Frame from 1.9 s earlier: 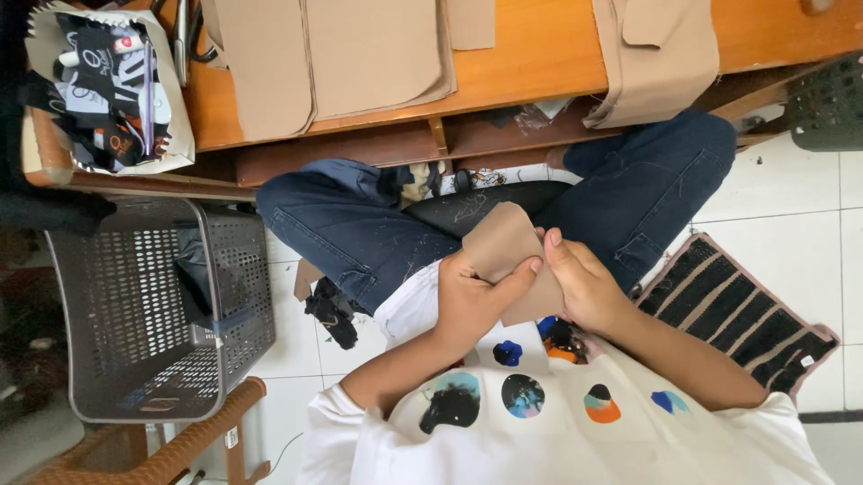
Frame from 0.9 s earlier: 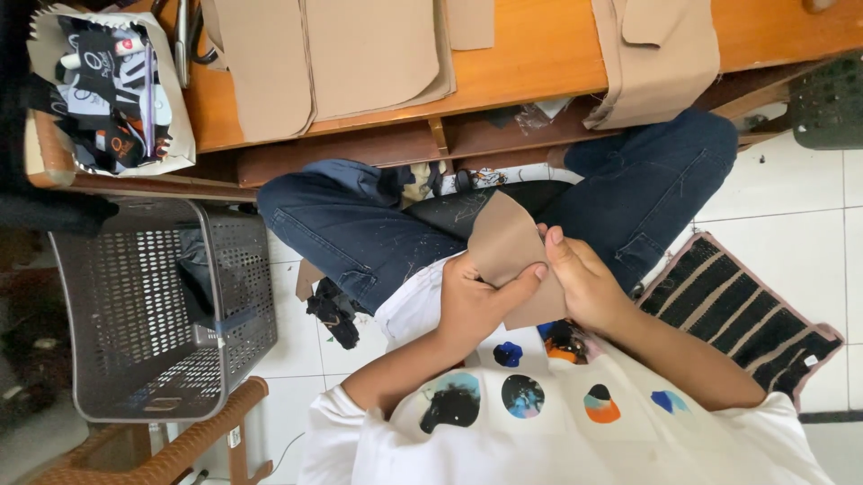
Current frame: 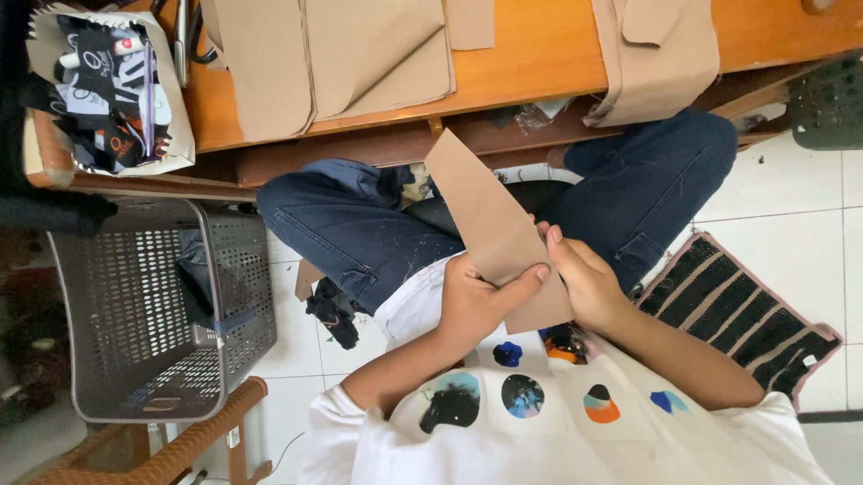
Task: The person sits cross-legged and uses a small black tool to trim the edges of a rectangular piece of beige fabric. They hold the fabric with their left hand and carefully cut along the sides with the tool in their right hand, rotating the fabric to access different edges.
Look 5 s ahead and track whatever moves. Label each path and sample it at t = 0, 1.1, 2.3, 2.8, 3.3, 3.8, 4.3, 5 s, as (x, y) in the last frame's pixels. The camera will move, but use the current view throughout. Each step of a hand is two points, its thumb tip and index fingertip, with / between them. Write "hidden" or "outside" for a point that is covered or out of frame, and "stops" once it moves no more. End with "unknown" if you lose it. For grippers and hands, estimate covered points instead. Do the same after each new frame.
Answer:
rectangular beige fabric strip: (502, 241) (512, 255) (515, 260) (516, 262) (518, 261) (507, 255) (468, 251) (465, 242)
small black thread snips: hidden hidden hidden hidden hidden (554, 237) (554, 278) (568, 279)
left hand: (550, 263)/(539, 247) (553, 261)/(539, 249) (553, 265)/(540, 238) (554, 269)/(540, 242) (554, 269)/(540, 245) (548, 262)/(530, 232) (445, 229)/(461, 209) (512, 268)/(509, 228)
right hand: (555, 230)/(543, 272) (554, 234)/(540, 259) (546, 228)/(528, 270) (555, 236)/(535, 252) (551, 227)/(527, 261) (557, 237)/(534, 253) (517, 284)/(523, 283) (572, 243)/(544, 280)

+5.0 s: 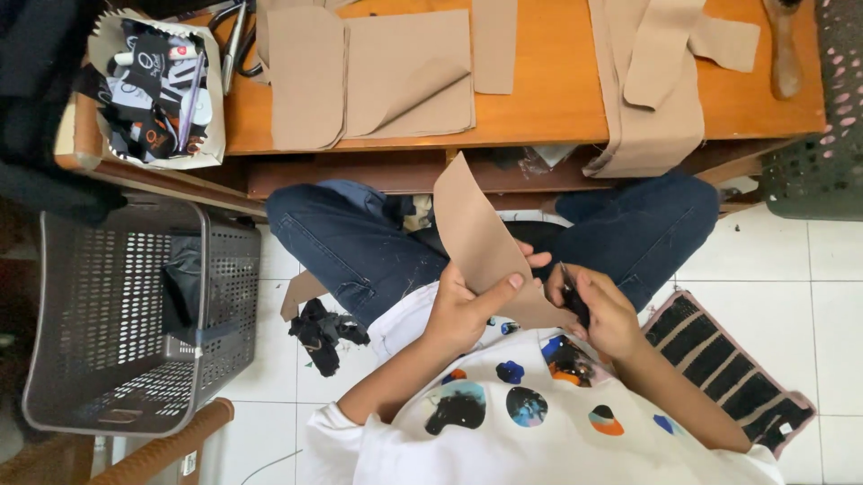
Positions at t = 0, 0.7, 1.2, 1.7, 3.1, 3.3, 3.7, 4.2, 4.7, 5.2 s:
rectangular beige fabric strip: (485, 252) (477, 259) (485, 263) (491, 267) stops
small black thread snips: (573, 299) (541, 296) (546, 298) (545, 299) (536, 290) stops
left hand: (527, 278)/(526, 243) (514, 287)/(498, 266) (519, 288)/(506, 271) (519, 286)/(505, 267) stops
right hand: (579, 265)/(549, 301) (539, 276)/(517, 292) (547, 285)/(527, 294) (547, 288)/(526, 292) (542, 283)/(527, 297) (541, 282)/(524, 299) (541, 278)/(521, 315) (548, 286)/(533, 298) (539, 279)/(520, 309) (550, 283)/(535, 305)

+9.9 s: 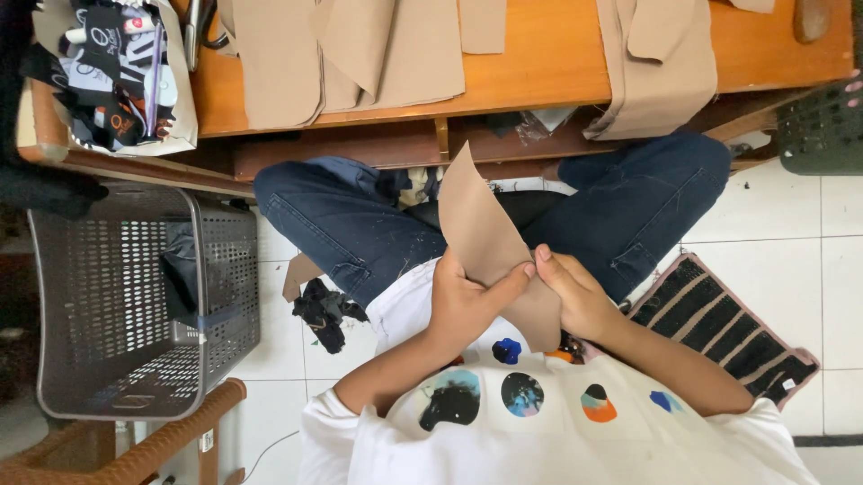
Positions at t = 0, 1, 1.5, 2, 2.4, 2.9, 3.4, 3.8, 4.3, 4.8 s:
left hand: (525, 270)/(505, 249) (519, 258)/(499, 239) (516, 257)/(498, 236) (516, 256)/(496, 233) (516, 258)/(496, 232) (519, 262)/(502, 236) (519, 262)/(502, 236) (519, 261)/(503, 234) (521, 263)/(504, 238) (517, 253)/(501, 234)
right hand: (543, 249)/(528, 293) (549, 252)/(532, 274) (544, 247)/(528, 279) (542, 242)/(529, 295) (541, 243)/(526, 295) (541, 245)/(532, 276) (540, 242)/(526, 287) (540, 242)/(533, 292) (547, 247)/(529, 290) (550, 240)/(526, 289)

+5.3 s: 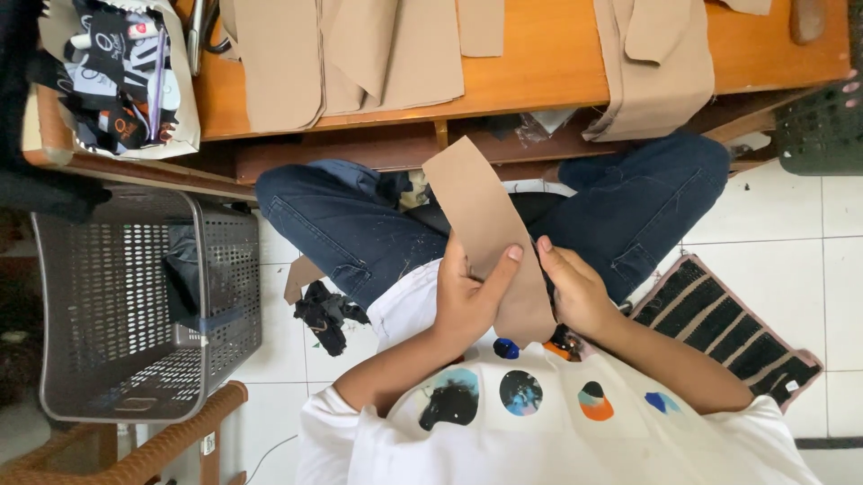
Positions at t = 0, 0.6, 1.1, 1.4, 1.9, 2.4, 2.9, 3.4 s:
left hand: (513, 248)/(500, 231) (516, 247)/(502, 237) (516, 248)/(502, 236) (520, 251)/(506, 241) (522, 252)/(509, 242) stops
right hand: (561, 247)/(543, 281) (554, 247)/(531, 284) (553, 244)/(534, 287) (556, 239)/(539, 285) (553, 234)/(524, 282) (556, 233)/(555, 281) (549, 223)/(527, 284) (561, 234)/(554, 287)

